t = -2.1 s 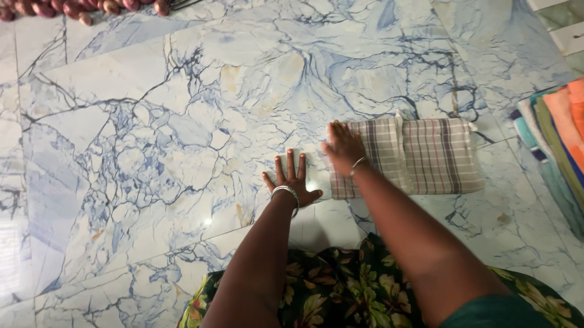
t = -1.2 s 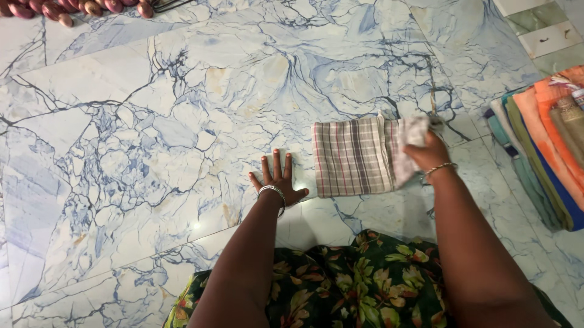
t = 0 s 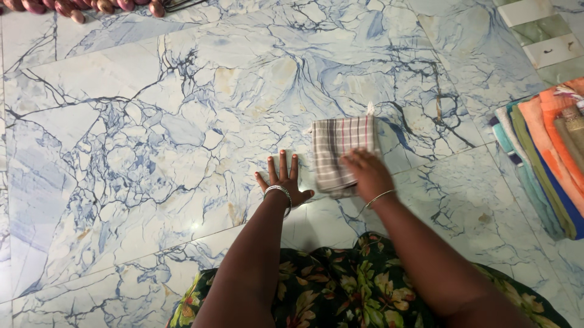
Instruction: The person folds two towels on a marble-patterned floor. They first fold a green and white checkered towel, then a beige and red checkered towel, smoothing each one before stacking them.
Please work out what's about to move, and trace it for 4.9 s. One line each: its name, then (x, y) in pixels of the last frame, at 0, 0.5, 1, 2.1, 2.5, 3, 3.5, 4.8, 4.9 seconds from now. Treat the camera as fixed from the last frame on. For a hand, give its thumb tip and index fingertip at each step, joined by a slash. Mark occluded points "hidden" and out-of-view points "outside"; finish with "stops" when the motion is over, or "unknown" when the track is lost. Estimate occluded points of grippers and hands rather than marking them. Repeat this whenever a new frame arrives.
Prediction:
beige and red checkered towel: (345, 155) (348, 156) (388, 158) (353, 159) (355, 159) (352, 159) (354, 158) (369, 166) (369, 165)
right hand: (361, 175)/(343, 157) (334, 188)/(325, 161) (440, 167)/(440, 169) (341, 201)/(329, 175) (323, 160)/(321, 144) (324, 158)/(322, 136) (321, 171)/(315, 147) (365, 172)/(360, 155) (354, 173)/(354, 156)

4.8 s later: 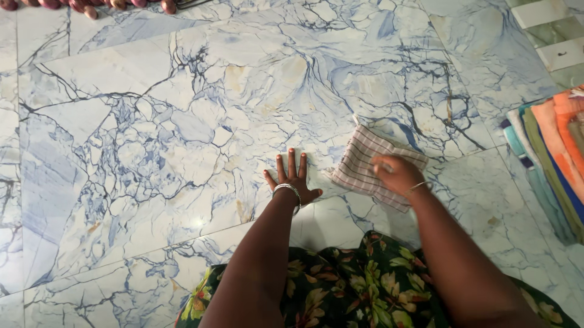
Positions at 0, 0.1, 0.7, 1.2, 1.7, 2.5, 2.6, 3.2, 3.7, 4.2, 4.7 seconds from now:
beige and red checkered towel: (376, 167) (376, 166) (355, 171) (355, 172) (355, 172) (352, 174) (351, 174) (349, 120) (366, 162) (353, 175) (348, 170)
left hand: (323, 194)/(303, 154) (323, 193)/(303, 153) (353, 178)/(341, 150) (354, 199)/(336, 152) (345, 190)/(338, 156) (339, 174)/(321, 141) (330, 171)/(304, 140) (316, 157)/(300, 140) (329, 163)/(304, 138) (348, 173)/(342, 142) (343, 172)/(333, 145)
right hand: (373, 173)/(368, 156) (362, 173)/(361, 156) (339, 181)/(340, 154) (375, 159)/(394, 141) (328, 172)/(333, 146) (372, 162)/(396, 144) (372, 163)/(395, 152) (382, 144)/(371, 134) (380, 159)/(375, 147) (328, 183)/(330, 161) (361, 162)/(374, 140)

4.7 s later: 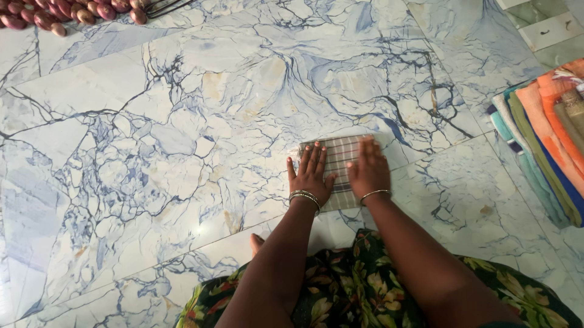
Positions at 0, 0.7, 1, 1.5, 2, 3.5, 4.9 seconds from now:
beige and red checkered towel: (339, 173) (386, 184) outside outside outside stops
cream fringed towel: hidden hidden hidden hidden hidden outside (431, 159)
left hand: (334, 176)/(323, 148) (329, 195)/(313, 165) (322, 204)/(304, 170) (318, 204)/(300, 171) (315, 182)/(303, 165) outside (358, 203)/(360, 182)
right hand: (352, 164)/(365, 141) (395, 168)/(397, 154) outside outside outside outside (362, 208)/(359, 192)

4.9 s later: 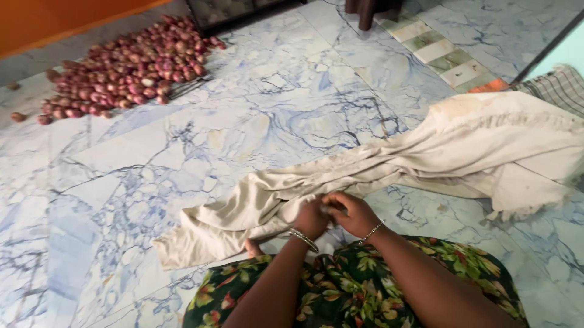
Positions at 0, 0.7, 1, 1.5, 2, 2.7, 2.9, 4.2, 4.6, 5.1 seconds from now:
cream fringed towel: (374, 169) (358, 180) (326, 185) (311, 181) (301, 178) (305, 181) (304, 179) (328, 187) (330, 189) (345, 179)
left hand: (329, 212)/(329, 195) (175, 194)/(168, 189) (247, 173)/(246, 163) (313, 182)/(315, 175) (329, 195)/(326, 190) (314, 196)/(315, 172) (330, 203)/(329, 184) (281, 183)/(276, 190) (330, 241)/(329, 221) (306, 188)/(307, 179)
right hand: (331, 212)/(326, 199) (456, 168)/(466, 169) (410, 164)/(406, 157) (380, 170)/(382, 163) (333, 193)/(331, 186) (356, 177)/(355, 173) (342, 195)/(338, 189) (473, 148)/(474, 145) (469, 144)/(468, 143) (491, 145)/(495, 140)

